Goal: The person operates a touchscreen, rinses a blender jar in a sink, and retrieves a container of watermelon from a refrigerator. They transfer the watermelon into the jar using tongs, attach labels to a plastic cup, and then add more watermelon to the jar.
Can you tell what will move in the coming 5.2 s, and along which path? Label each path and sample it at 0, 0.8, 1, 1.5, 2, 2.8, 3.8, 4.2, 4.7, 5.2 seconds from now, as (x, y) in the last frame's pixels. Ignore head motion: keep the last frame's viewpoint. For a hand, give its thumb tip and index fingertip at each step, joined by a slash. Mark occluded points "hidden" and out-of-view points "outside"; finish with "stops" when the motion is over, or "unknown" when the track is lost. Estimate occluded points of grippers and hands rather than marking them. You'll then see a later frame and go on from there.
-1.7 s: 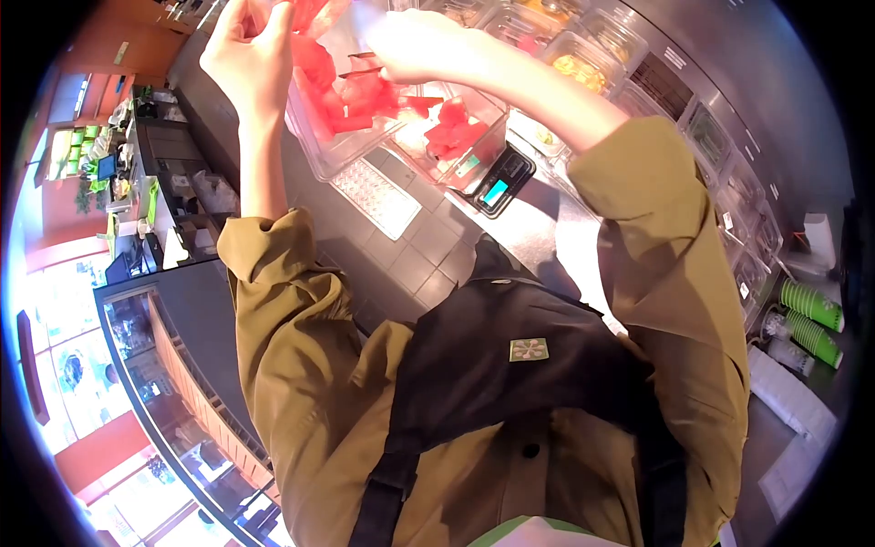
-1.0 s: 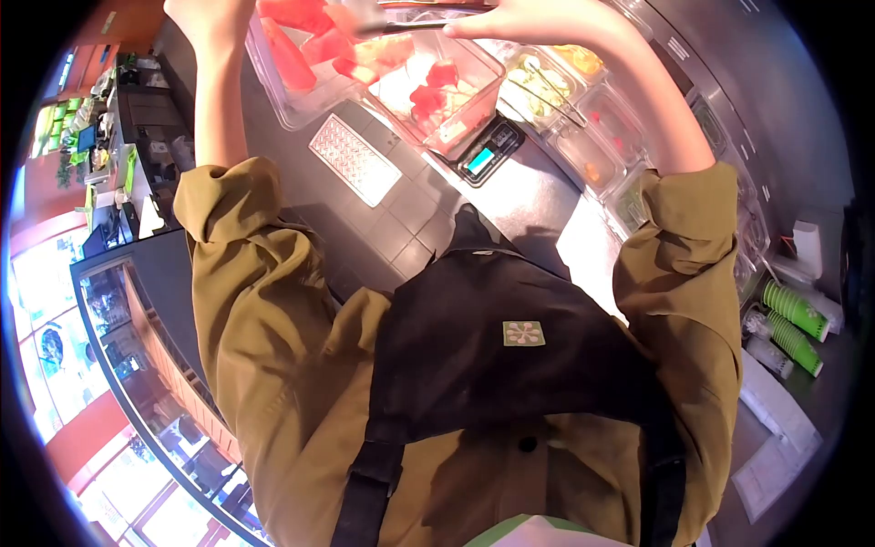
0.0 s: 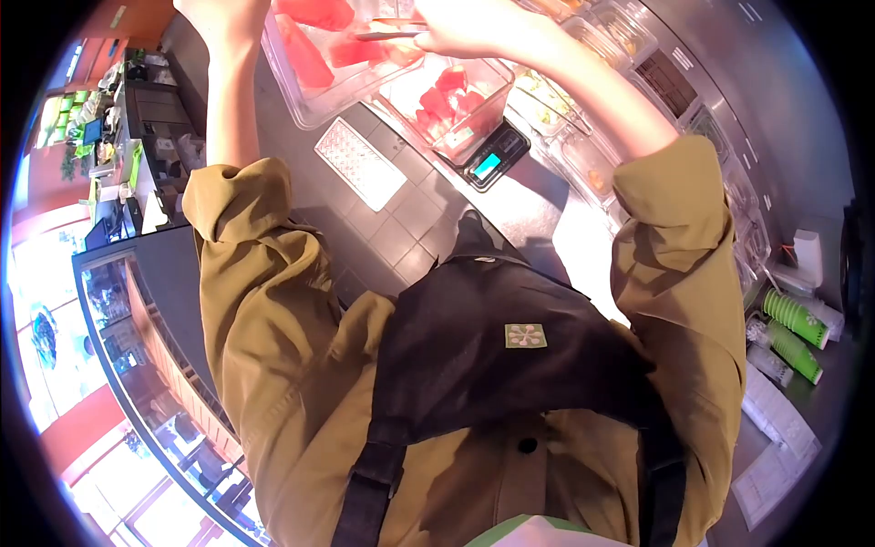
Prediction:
clear plastic watermelon tub: (335, 52) (330, 51) (316, 47) (250, 117) (279, 179) (290, 244) (566, 298) (594, 290) hidden hidden
metal serving tongs: (394, 31) (469, 52) (476, 33) (447, 72) (443, 65) (569, 199) (546, 371) (592, 312) hidden hidden
stainless steel refrigerator door: hidden hidden hidden hidden hidden (569, 394) (569, 394) (569, 394) (575, 405) (579, 366)
left hand: outside outside outside (175, 131)/(182, 134) (215, 189)/(214, 191) (242, 232)/(239, 227) (571, 271)/(570, 270) (621, 238)/(623, 232) (479, 355)/(483, 355) (536, 399)/(541, 398)
right hand: (405, 41)/(432, 26) (495, 68)/(486, 45) (519, 48)/(506, 34) (468, 63)/(453, 50) (455, 55)/(444, 48) (566, 241)/(563, 203) (529, 373)/(544, 371) (584, 315)/(598, 314) (561, 406)/(571, 419) (570, 407)/(572, 401)

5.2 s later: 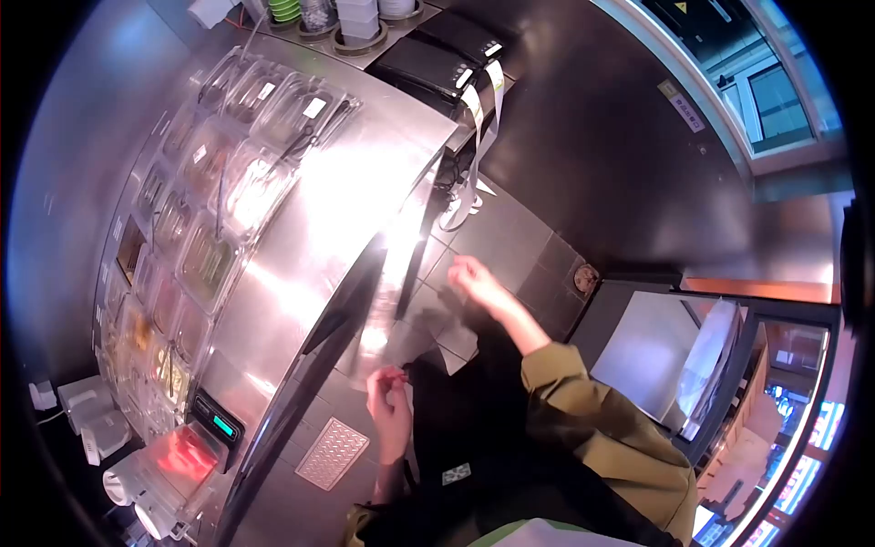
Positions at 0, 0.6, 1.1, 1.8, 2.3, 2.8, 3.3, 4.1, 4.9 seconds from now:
wide clear plastic cup with handle: hidden hidden hidden hidden outside hidden hidden outside (231, 389)
white and green order label: hidden (497, 94) (497, 96) outside outside outside outside outside hidden
white label backing strip: (472, 130) (487, 93) (478, 98) hidden hidden hidden hidden hidden (443, 114)
left hand: (396, 379)/(395, 371) (506, 103)/(499, 91) (487, 91)/(484, 84) outside outside unknown
right hand: (458, 270)/(455, 261) (503, 106)/(494, 107) (500, 100)/(494, 103) outside outside outside outside outside (364, 246)/(343, 223)

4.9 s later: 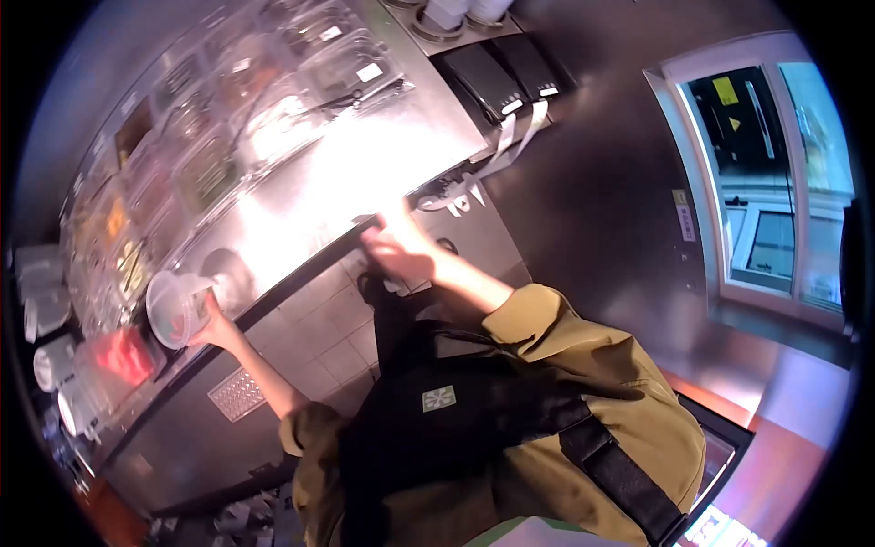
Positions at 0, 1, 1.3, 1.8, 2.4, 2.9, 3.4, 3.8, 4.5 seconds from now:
white and green order label: hidden (546, 185) (545, 186) (498, 169) (567, 162) (562, 156) (624, 74) (645, 45) (628, 51)
white and green order label: hidden (526, 162) (525, 162) (523, 163) (531, 155) (536, 153) (598, 66) (618, 32) (598, 35)
white label backing strip: (495, 153) (539, 131) (535, 138) (542, 158) (540, 125) (532, 128) hidden hidden hidden
left hand: (210, 292)/(176, 326) (552, 199)/(554, 185) (557, 201)/(558, 186) (510, 175)/(507, 177) (543, 170)/(533, 161) (523, 156)/(523, 147) (592, 93)/(597, 77) outside unknown
right hand: (380, 234)/(370, 207) (560, 202)/(551, 198) (562, 202)/(552, 196) (562, 207)/(554, 195) (556, 183)/(550, 167) (553, 173)/(550, 152) (612, 94)/(602, 66) (629, 52)/(635, 39) (611, 54)/(620, 43)

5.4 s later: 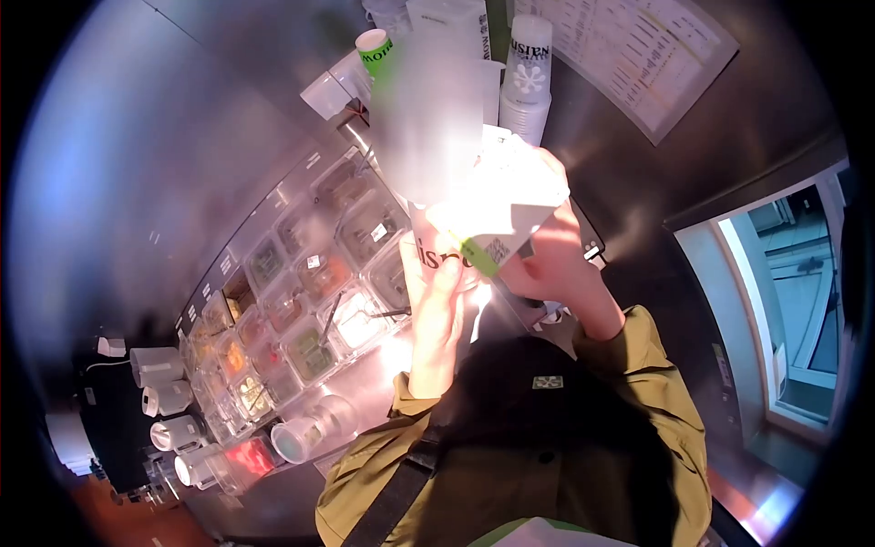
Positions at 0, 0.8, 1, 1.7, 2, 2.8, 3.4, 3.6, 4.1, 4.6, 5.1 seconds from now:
tall clear plastic cup: (440, 219) (374, 403) (371, 402) (371, 402) (371, 402) (371, 402) (371, 402) (371, 402) (371, 402) (376, 401) (338, 439)
tall clear plastic cup: hidden hidden hidden (479, 57) (371, 15) outside outside outside outside (375, 531) (280, 468)
white and green order label: (503, 226) (487, 317) (507, 289) (581, 239) (590, 260) (599, 499) outside (577, 533) (530, 514) (400, 483) hidden
left hand: (440, 262)/(427, 218) (406, 382)/(394, 392) (423, 345)/(405, 350) (477, 67)/(460, 46) (367, 49)/(329, 47) (555, 512)/(537, 461) outside/(522, 509) outside/(523, 512) (528, 540)/(518, 492) (418, 486)/(392, 480) (350, 436)/(324, 427)
right hand: (493, 241)/(474, 210) (500, 315)/(478, 298) (519, 290)/(504, 270) (582, 252)/(583, 230) (594, 269)/(584, 249) (609, 507)/(619, 482) outside/(599, 541) (586, 530)/(579, 530) (561, 530)/(529, 514) (414, 426)/(404, 396) (367, 471)/(359, 461)

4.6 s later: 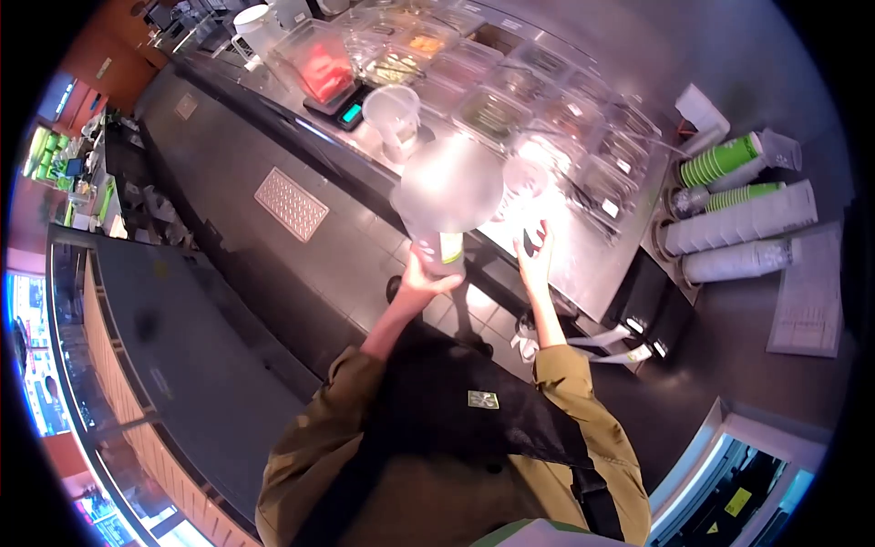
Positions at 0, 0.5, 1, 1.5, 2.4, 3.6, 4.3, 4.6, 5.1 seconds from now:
wide clear plastic cup with handle: (392, 118) (392, 118) (392, 118) (392, 118) (238, 90) (282, 45) stops
tall clear plastic cup: (526, 194) (512, 178) stops
tall clear plastic cup: (437, 226) (442, 118) hidden hidden (420, 104) stops
thin black tongs: hidden (386, 57) (385, 54) (355, 39) (289, 12) (298, 52) (292, 25) (263, 5) outside
left hand: (460, 269)/(443, 236) (436, 176)/(432, 145) (264, 116)/(266, 116) (348, 86)/(356, 75) (224, 92)/(228, 87) (264, 61)/(274, 48) (272, 59)/(280, 56) (256, 49)/(262, 51) (254, 51)/(258, 52)
right hand: (513, 242)/(543, 222) (437, 202)/(454, 189) (400, 66)/(403, 53) (402, 47)/(412, 38) (307, 13)/(306, 5) (312, 46)/(315, 46) (296, 25)/(299, 24) (259, 3)/outside (264, 2)/(271, 0)

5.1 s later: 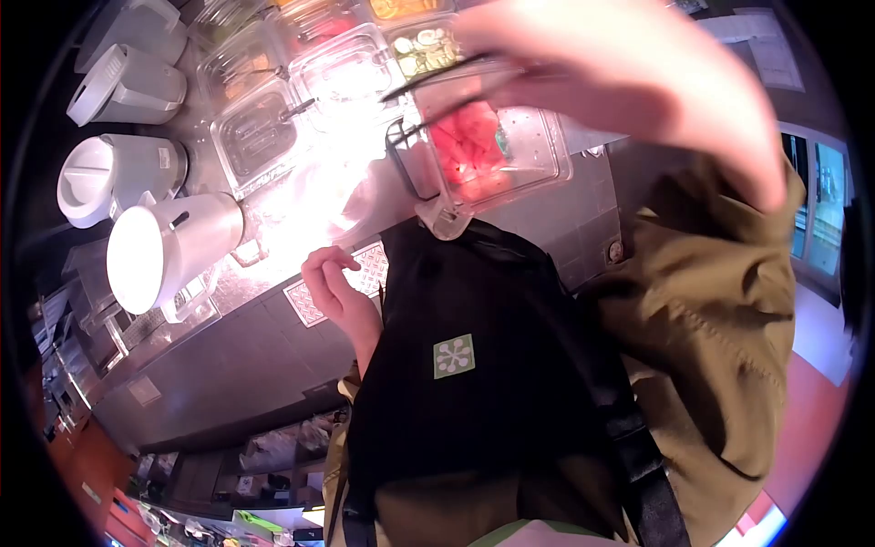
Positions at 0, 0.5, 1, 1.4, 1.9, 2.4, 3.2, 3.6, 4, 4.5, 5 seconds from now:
clear square blender jar: (485, 144) (485, 144) (485, 144) (485, 144) (485, 144) (485, 144) (488, 149) (477, 143) (482, 161) (491, 135) (494, 208)
thin black tongs: (444, 93) (472, 121) (489, 111) (504, 104) (516, 97) hidden hidden (414, 96) (316, 182) (570, 54) hidden
left hand: (327, 261)/(338, 251) (386, 218)/(399, 214) (338, 240)/(352, 233) (300, 236)/(285, 237) (352, 214)/(344, 203) (415, 214)/(407, 203) (458, 207)/(423, 197) (460, 206)/(430, 189) (462, 211)/(437, 194) (466, 214)/(455, 212) (469, 288)/(458, 300)
right hand: (476, 139)/(461, 109) (504, 145)/(501, 137) (542, 110)/(539, 81) (351, 149)/(345, 137) (552, 92)/(548, 83) (488, 134)/(485, 130) (474, 117)/(473, 110) (470, 62)/(427, 44) (322, 155)/(299, 140) (584, 83)/(581, 81) (476, 66)/(477, 55)

